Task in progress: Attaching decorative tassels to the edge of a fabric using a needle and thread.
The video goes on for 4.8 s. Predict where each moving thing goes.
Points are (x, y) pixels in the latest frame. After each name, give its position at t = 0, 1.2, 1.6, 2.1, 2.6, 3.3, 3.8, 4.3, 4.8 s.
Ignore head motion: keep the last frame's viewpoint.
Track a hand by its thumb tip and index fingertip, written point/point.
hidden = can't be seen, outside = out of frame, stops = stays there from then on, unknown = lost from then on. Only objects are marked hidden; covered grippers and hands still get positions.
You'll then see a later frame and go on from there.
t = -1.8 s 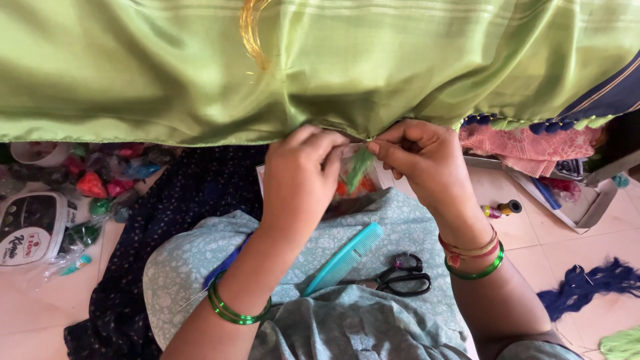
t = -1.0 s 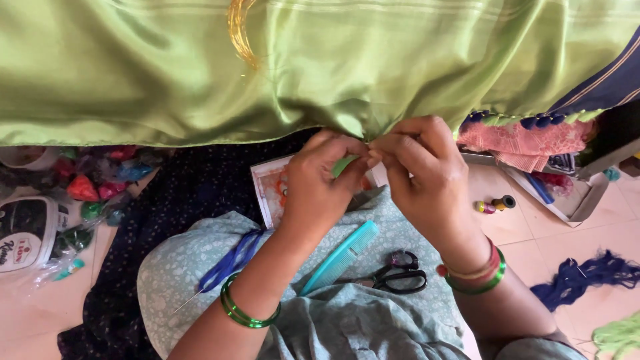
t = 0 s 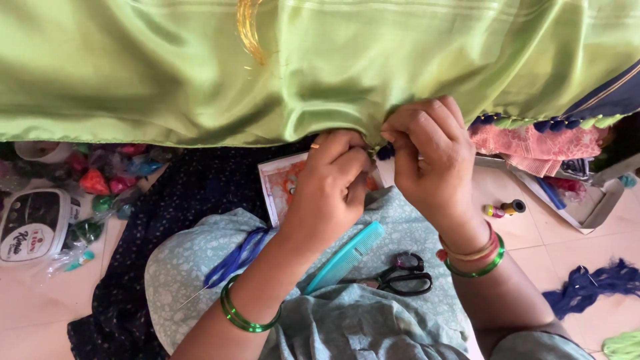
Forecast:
light green satin fabric: (320, 70) (321, 64) (315, 61) (321, 66) (317, 64) (329, 71) (398, 59) (423, 81) (328, 71)
green thread bundle with needle: hidden (358, 170) (356, 165) (360, 167) (365, 169) (344, 175) (302, 173) (408, 193) (369, 178)
thin gold thread strand: hidden (382, 148) (368, 143) (385, 152) (368, 145) hidden hidden (473, 164) (385, 160)
left hand: (361, 172)/(365, 165) (350, 159)/(353, 144) (356, 134)/(349, 139) (376, 163)/(375, 154) (365, 155)/(361, 156) (368, 162)/(359, 154) (286, 178)/(284, 169) (381, 178)/(377, 173) (362, 170)/(357, 170)
right hand: (396, 129)/(393, 126) (394, 159)/(395, 153) (403, 161)/(378, 152) (396, 168)/(390, 157) (385, 147)/(385, 117) (389, 157)/(382, 143) (403, 178)/(404, 162) (436, 179)/(434, 174) (399, 179)/(397, 177)

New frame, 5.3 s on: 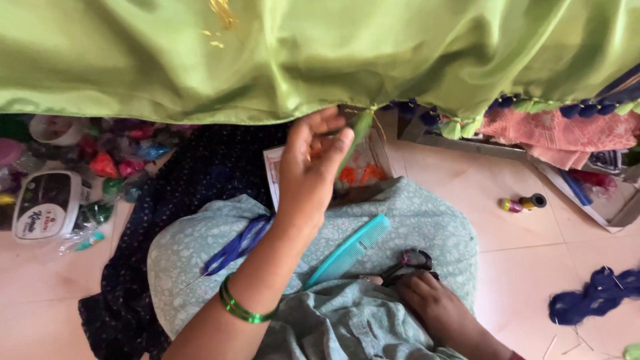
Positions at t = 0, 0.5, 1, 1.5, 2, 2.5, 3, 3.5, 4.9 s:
light green satin fabric: (320, 56) (320, 56) (320, 56) (309, 55) (326, 52) (335, 52) (331, 55) (330, 55) (298, 77)
black-handled scissors: (396, 273) (401, 278) (437, 302) (469, 237) (472, 229) (497, 225) (519, 198) (478, 157) (426, 264)
green thread bundle with needle: (357, 135) (355, 141) (357, 135) (363, 125) (350, 167) (364, 137) (374, 142) (366, 162) (308, 249)
left hand: (352, 135)/(347, 127) (347, 118)/(346, 117) (359, 148)/(357, 147) (351, 130)/(347, 134) (355, 115)/(354, 112) (369, 104)/(375, 105) (379, 126)/(384, 121) (370, 139)/(377, 139) (303, 276)/(310, 275)
right hand: (414, 308)/(399, 291) (419, 276)/(411, 248) (472, 337)/(454, 314) (496, 285)/(494, 272) (485, 278)/(491, 264) (504, 275)/(521, 268) (526, 259)/(555, 221) (503, 215)/(538, 195) (371, 216)/(363, 211)

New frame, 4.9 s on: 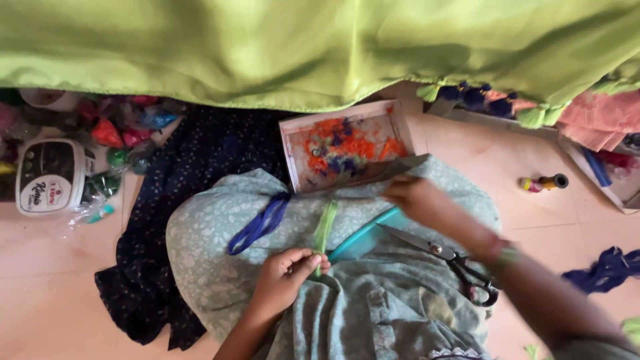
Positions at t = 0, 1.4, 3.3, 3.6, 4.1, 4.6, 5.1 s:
light green satin fabric: (320, 48) (320, 48) (377, 25) (383, 31) (368, 35) (373, 34) (356, 33)
green thread bundle with needle: (323, 232) (374, 193) outside (476, 215) (445, 191) (401, 155) (408, 151)
left hand: (317, 259)/(324, 258) (393, 197)/(401, 150) (422, 103)/(424, 121) (400, 107)/(403, 132) (427, 127)/(431, 113) (422, 113)/(438, 131) (407, 102)/(419, 117)
right hand: (389, 202)/(380, 195) (388, 198)/(386, 187) outside (492, 176)/(488, 169) (436, 137)/(433, 131) (431, 139)/(438, 122) (470, 94)/(475, 92)

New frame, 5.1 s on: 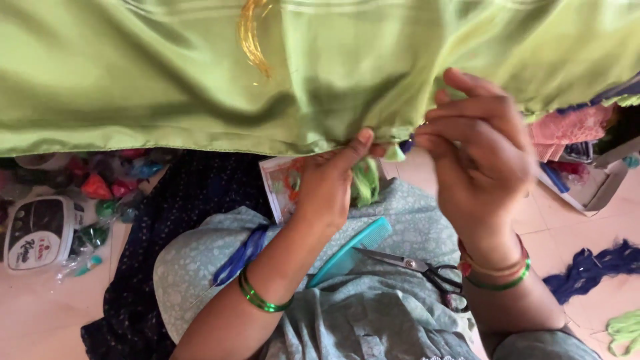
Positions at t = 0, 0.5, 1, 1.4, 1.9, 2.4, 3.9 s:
light green satin fabric: (320, 75) (328, 73) (326, 72) (334, 74) (316, 79) (313, 85) (318, 72)
turquoise comb: (351, 251) (351, 251) (351, 251) (351, 251) (351, 251) (351, 251) (431, 145)
green thread bundle with needle: (365, 180) (362, 179) (430, 101) (469, 191) (358, 163) (367, 173) (365, 185)
left hand: (365, 135)/(378, 146) (369, 135)/(378, 137) (361, 131)/(376, 133) (371, 155)/(377, 145) (357, 154)/(370, 160) (368, 129)/(369, 121) (361, 130)/(366, 142)
right hand: (408, 130)/(411, 129) (385, 147)/(386, 145) (629, 26)/(594, 29) (604, 209)/(562, 200) (406, 145)/(373, 144) (375, 148)/(368, 151) (419, 151)/(407, 131)

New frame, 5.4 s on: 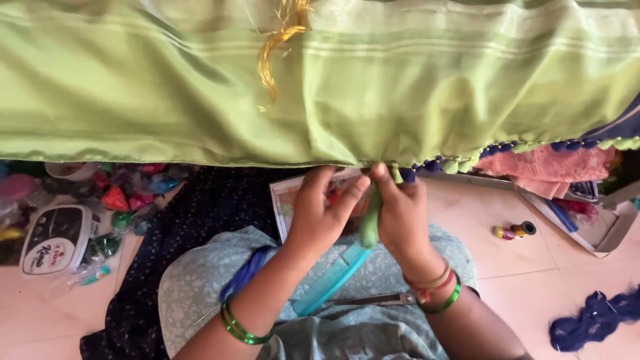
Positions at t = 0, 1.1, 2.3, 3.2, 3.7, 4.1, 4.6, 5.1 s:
light green satin fabric: (330, 85) (312, 83) (321, 93) (324, 95) (311, 98) (305, 91) (282, 89) (298, 95)
green thread bundle with needle: (371, 218) (366, 192) (362, 195) (359, 210) (353, 209) (345, 205) stops
thin gold thread strand: hidden hidden hidden (363, 194) (388, 179) (349, 168) stops
left hand: (365, 179)/(354, 164) (376, 172)/(379, 177) (358, 166)/(370, 171) (372, 172)/(386, 179) (365, 178)/(374, 184) (357, 175)/(364, 180) (348, 163)/(348, 152) (345, 176)/(346, 171)
right hand: (377, 168)/(369, 174) (416, 127)/(389, 128) (564, 202)/(555, 211) (382, 225)/(379, 221) (414, 180)/(408, 175) (362, 163)/(346, 154) (359, 143)/(344, 132) (389, 174)/(379, 166)

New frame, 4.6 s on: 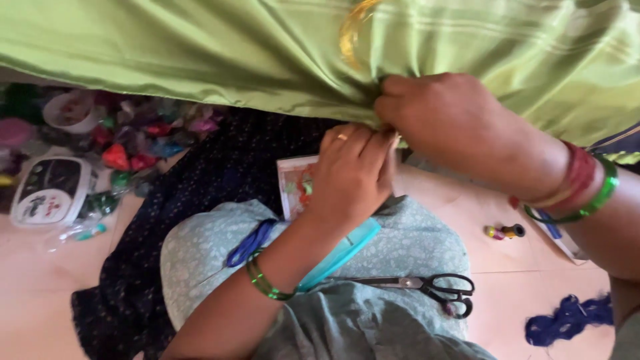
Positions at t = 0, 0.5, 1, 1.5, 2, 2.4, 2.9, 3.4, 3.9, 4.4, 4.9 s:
light green satin fabric: (335, 58) (343, 69) (340, 59) (351, 56) (349, 53) (360, 51) (376, 66) (364, 63) (366, 62) (369, 63) (383, 74)
green thread bundle with needle: (372, 185) (371, 184) (352, 192) (358, 181) (365, 171) (376, 165) (390, 157) (381, 181) (364, 189) (385, 169) (371, 175)
thin gold thread strand: (389, 149) (389, 151) (387, 146) (382, 145) (378, 144) (386, 146) (395, 149) (386, 148) (393, 146) (392, 150) (403, 156)
left hand: (390, 143)/(393, 131) (379, 157)/(380, 153) (378, 155)/(378, 150) (376, 156)/(380, 145) (372, 154)/(371, 148) (373, 161)/(374, 150) (391, 163)/(383, 158) (387, 158)/(380, 159) (384, 142)/(388, 151) (387, 160)/(381, 161) (394, 167)/(398, 160)
right hand: (402, 124)/(389, 112) (428, 158)/(419, 149) (419, 170)/(409, 164) (392, 128)/(382, 121) (410, 169)/(400, 161) (386, 131)/(373, 125) (404, 154)/(399, 153) (396, 152)/(397, 153) (398, 152)/(399, 153) (398, 157)/(401, 155) (421, 167)/(417, 156)

